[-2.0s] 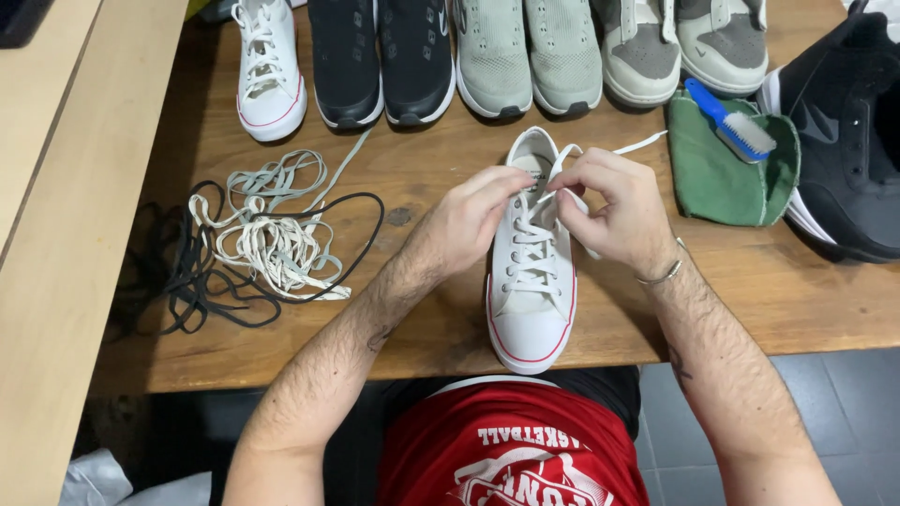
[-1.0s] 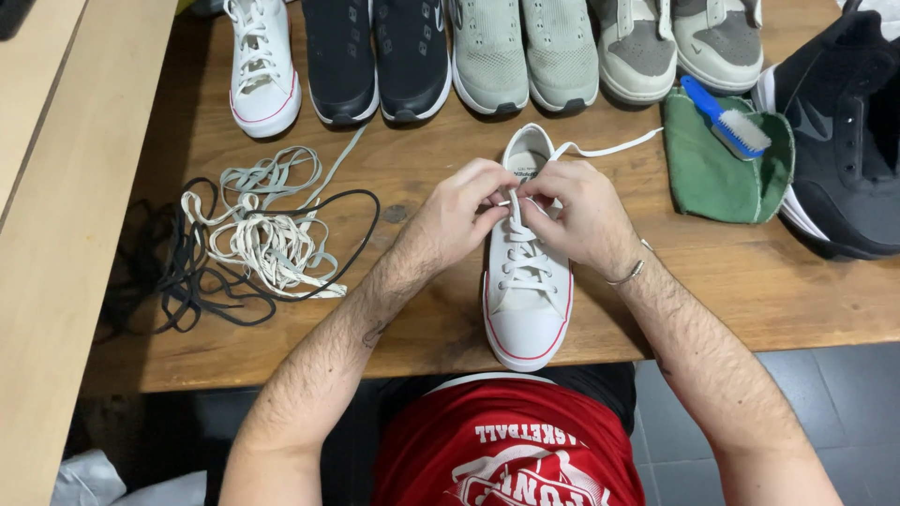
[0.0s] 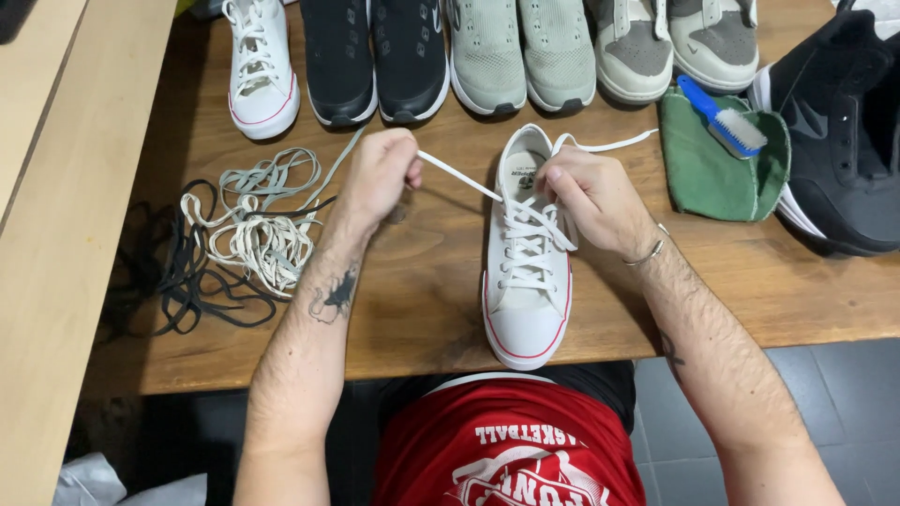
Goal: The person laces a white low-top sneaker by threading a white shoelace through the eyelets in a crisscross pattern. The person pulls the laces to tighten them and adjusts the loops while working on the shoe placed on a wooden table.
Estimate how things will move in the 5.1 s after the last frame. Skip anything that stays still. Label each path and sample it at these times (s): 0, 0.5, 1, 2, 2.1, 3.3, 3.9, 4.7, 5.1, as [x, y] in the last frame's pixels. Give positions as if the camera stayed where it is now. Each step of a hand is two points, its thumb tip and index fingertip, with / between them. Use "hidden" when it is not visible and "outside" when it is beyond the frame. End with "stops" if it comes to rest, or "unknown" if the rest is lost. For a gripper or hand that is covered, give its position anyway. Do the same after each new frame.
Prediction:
left hand: [415, 148]/[416, 173] [272, 102]/[277, 116] [477, 162]/[476, 172] [469, 175]/[467, 194] [473, 176]/[466, 196] [558, 146]/[549, 158] [531, 149]/[522, 154] [548, 132]/[547, 129] [476, 130]/[467, 142]
right hand: [551, 166]/[553, 206] [555, 167]/[558, 207] [553, 170]/[555, 208] [545, 180]/[542, 198] [545, 186]/[525, 188] [574, 152]/[578, 173] [605, 134]/[603, 160] [585, 147]/[580, 168] [577, 154]/[573, 170]

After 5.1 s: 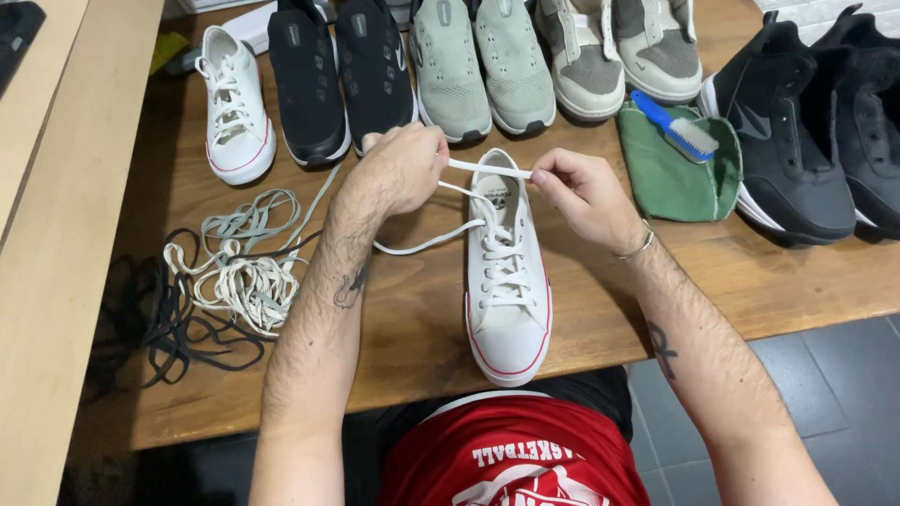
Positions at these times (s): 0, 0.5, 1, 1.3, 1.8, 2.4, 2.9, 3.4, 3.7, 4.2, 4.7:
white shoelace: [488, 222] [496, 231] [495, 229] [498, 233] [500, 233] [501, 239] [503, 236] [506, 237] stops
left hand: [441, 157]/[435, 169] [527, 191]/[533, 177] [498, 199]/[503, 201] [509, 213]/[510, 215] [515, 214]/[516, 216] [521, 223]/[527, 221] [514, 217]/[531, 208] [512, 218]/[534, 208] [508, 215]/[537, 211] [519, 217]/[537, 211] [516, 204]/[537, 207]
right hand: [538, 172]/[535, 188] [527, 180]/[528, 193] [529, 206]/[518, 205] [528, 216]/[522, 209] [528, 219]/[524, 209] [532, 215]/[536, 211] [535, 225]/[543, 230] [588, 178]/[586, 184] [636, 137]/[630, 136] [534, 210]/[536, 229] [579, 199]/[590, 212]

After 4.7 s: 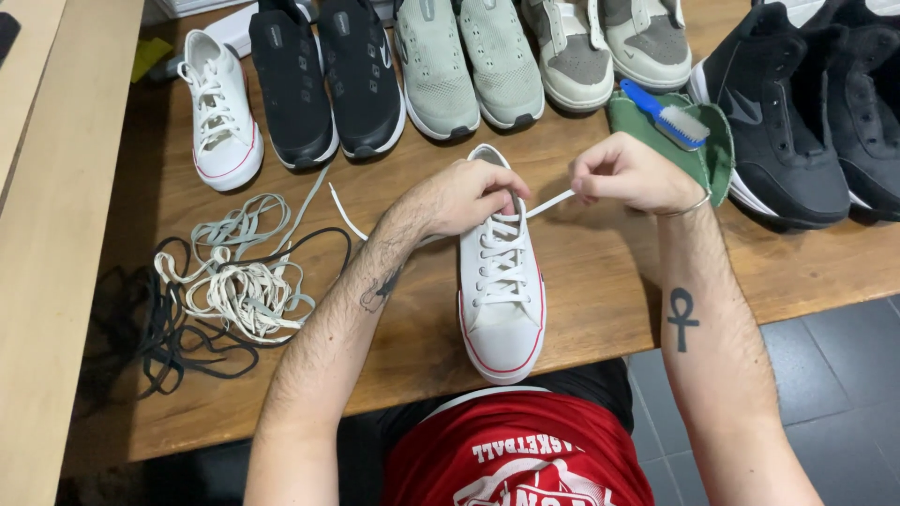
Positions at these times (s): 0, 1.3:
right hand: [569, 191]/[581, 205] [533, 210]/[543, 225]

